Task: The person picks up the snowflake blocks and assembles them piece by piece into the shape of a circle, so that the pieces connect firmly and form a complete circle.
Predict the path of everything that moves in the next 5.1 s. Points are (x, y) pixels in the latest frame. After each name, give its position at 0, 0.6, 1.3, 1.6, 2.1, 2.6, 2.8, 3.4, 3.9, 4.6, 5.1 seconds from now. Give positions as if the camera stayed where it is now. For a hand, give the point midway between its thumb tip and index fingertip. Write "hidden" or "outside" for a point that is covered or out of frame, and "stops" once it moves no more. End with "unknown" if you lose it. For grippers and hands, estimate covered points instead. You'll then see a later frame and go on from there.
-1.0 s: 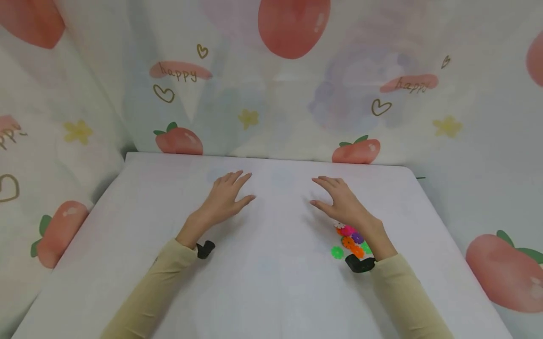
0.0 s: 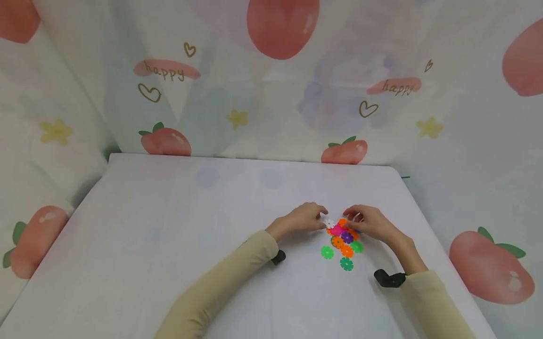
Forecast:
white snowflake block: (329, 222) (317, 220) (268, 203) (262, 201) (260, 205) (259, 215) (262, 224) (254, 219) stops
orange snowflake block: (343, 223) (337, 218) (292, 205) (277, 203) (268, 204) (266, 210) (267, 215) (257, 211) stops
orange snowflake block: hidden hidden hidden hidden hidden hidden hidden hidden (330, 229) (330, 224) (312, 213)
left hand: (336, 221) (326, 220) (281, 204) (274, 202) (269, 205) (273, 206) (273, 216) (265, 212) stops
right hand: (353, 221) (344, 216) (302, 202) (287, 200) (278, 201) (276, 205) (276, 208) (312, 219) (338, 225) (335, 226) (321, 210)

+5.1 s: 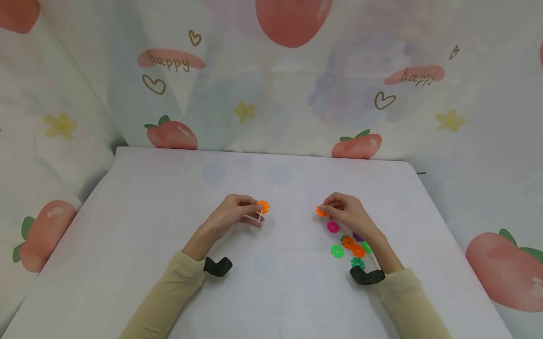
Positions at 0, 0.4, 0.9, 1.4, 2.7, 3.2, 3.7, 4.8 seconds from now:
white snowflake block: (260, 215) (260, 216) (261, 218) (261, 219) (263, 224) stops
orange snowflake block: (322, 211) (300, 205) (276, 205) (269, 206) (265, 205) (265, 205) (265, 204) (270, 208)
pink snowflake block: (333, 227) (333, 227) (333, 227) (333, 227) (333, 227) (338, 226) (319, 214) (282, 200)
right hand: (331, 209) (310, 204) (287, 205) (280, 205) (338, 220) (342, 226) (322, 215) (288, 200)

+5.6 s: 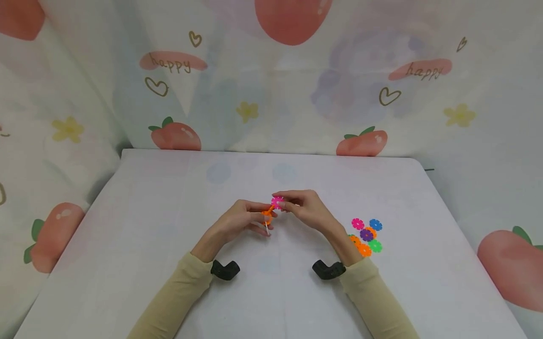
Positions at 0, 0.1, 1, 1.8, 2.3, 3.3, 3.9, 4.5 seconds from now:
orange snowflake block: (267, 217) (266, 217) (264, 226) (265, 229) (265, 220) (258, 219) stops
orange snowflake block: (271, 209) (270, 210) (267, 217) (270, 218) (263, 212) stops
pink snowflake block: (277, 202) (275, 203) (274, 211) (272, 210) (260, 204) stops
pink snowflake block: (357, 223) (357, 223) (357, 223) (357, 223) (357, 223) (356, 222) (332, 214) (302, 203)
left hand: (282, 212) (281, 213) (279, 220) (284, 216) (275, 207) stops
right hand: (286, 201) (285, 202) (283, 209) (284, 206) (311, 206) (367, 224) (344, 214) (313, 204)

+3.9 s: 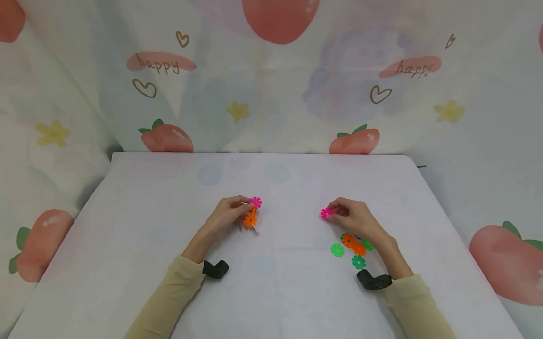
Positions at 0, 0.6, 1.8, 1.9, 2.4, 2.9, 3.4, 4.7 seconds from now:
pink snowflake block: (255, 202) (256, 205) (257, 208) (257, 206) (254, 207) (252, 209) (250, 208) (253, 213)
pink snowflake block: (326, 214) (295, 204) (264, 203) (265, 201) (259, 200) stops
light green snowflake block: (337, 250) (337, 250) (337, 250) (337, 250) (337, 250) (337, 250) (333, 246) (272, 201)
right hand: (338, 214) (307, 204) (277, 202) (276, 201) (304, 209) (338, 237) (340, 245) (282, 200)

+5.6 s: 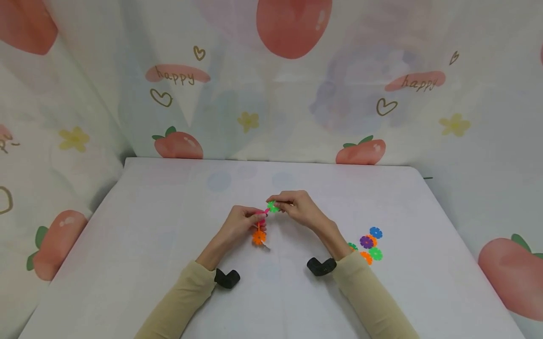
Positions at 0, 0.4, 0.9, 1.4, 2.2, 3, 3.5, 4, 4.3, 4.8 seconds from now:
white snowflake block: (266, 246) (265, 248) (265, 237) (271, 237) (276, 237) (279, 241) (278, 241) (276, 246) (275, 251) (273, 254)
orange snowflake block: (258, 238) (258, 240) (258, 231) (262, 232) (267, 235) (268, 239) (268, 239) (267, 244) (266, 247) (263, 249)
orange snowflake block: (259, 229) (259, 230) (257, 222) (258, 223) (262, 227) (262, 233) (261, 233) (261, 237) stops
light green snowflake block: (272, 206) (273, 210) (265, 197) (257, 198) (258, 202) (260, 206) (260, 207) (262, 208) (261, 212) (264, 213)
orange snowflake block: (352, 251) (352, 251) (352, 251) (352, 251) (341, 246) (300, 216) (278, 205) (270, 204) (270, 207) (272, 208)
left hand: (276, 216) (277, 218) (271, 205) (269, 209) (272, 213) (270, 210) (268, 209) (271, 211) (271, 213) (273, 215)
right hand: (281, 204) (281, 206) (300, 205) (340, 229) (349, 244) (309, 213) (291, 205) (281, 206) stops

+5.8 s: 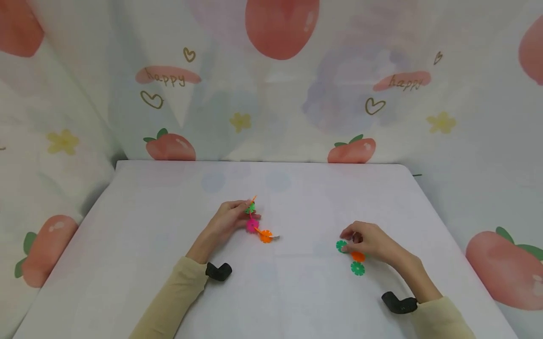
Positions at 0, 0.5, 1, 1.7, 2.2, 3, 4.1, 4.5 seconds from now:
light green snowflake block: (250, 207) (256, 210) (256, 211) (256, 213) stops
dark green snowflake block: (342, 246) (332, 238) (305, 213) (275, 202) (267, 200) stops
right hand: (350, 243) (341, 236) (314, 213) (287, 200) (277, 198) (272, 198) (281, 217) (274, 234)

